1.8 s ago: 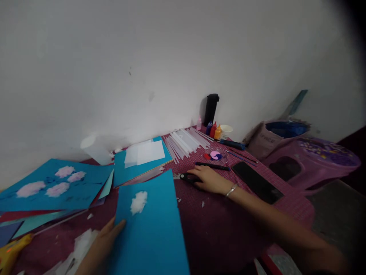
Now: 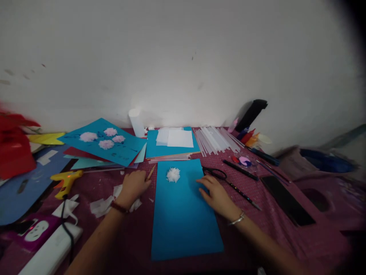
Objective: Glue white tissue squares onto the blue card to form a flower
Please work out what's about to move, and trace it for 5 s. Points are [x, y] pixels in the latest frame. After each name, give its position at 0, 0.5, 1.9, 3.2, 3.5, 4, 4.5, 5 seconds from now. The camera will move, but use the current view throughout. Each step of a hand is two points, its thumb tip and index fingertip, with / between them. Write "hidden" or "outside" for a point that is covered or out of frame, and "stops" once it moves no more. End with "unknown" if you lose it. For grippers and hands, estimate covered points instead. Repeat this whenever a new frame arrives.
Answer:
wooden stick tool: [151, 173] [170, 184] [188, 185] [186, 184] [186, 183] [184, 186] [190, 180] [188, 183]
pile of white tissue squares: [113, 202] [113, 202] [118, 197] stops
single white tissue square: hidden hidden hidden [103, 202] [107, 197] [177, 202] hidden hidden
left hand: [149, 178]/[146, 181] [169, 182]/[167, 185] [105, 190]/[101, 195] [98, 200]/[98, 205] [112, 200]/[109, 205] [175, 198]/[173, 206] [122, 190]/[119, 192] [94, 218]/[94, 207]
right hand: [201, 188]/[195, 182] [198, 194]/[191, 190] [189, 190]/[184, 195] [188, 189]/[184, 195] [187, 189]/[184, 194] [188, 191]/[185, 197] [193, 184]/[189, 190] [191, 188]/[188, 194]

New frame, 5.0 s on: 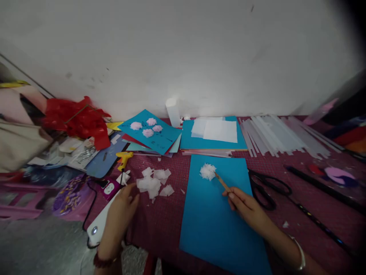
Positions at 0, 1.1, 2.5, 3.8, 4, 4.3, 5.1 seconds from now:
wooden stick tool: [225, 186] [225, 188] [240, 182] [240, 185] stops
pile of white tissue squares: [153, 183] [153, 183] [157, 177] [157, 178] [157, 178] [157, 178] [158, 175]
left hand: [137, 193]/[137, 184] [157, 201]/[157, 191] [163, 194]/[164, 196] [137, 174]/[134, 168] [141, 187]/[141, 186] [155, 197]/[155, 194] [146, 175]/[149, 169]
right hand: [228, 193]/[223, 198] [231, 197]/[225, 200] [242, 191]/[236, 193] [242, 193]/[235, 196] stops

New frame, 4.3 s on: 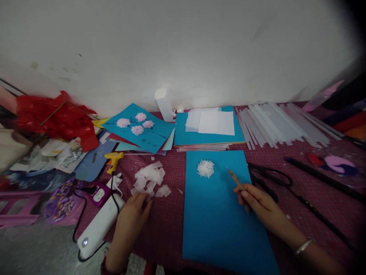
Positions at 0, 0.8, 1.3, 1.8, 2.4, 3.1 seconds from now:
left hand: [149, 200]/[150, 197] [138, 178]/[141, 170] [156, 192]/[160, 191] [154, 191]/[163, 187] [159, 190]/[162, 194] [151, 190]/[148, 190]

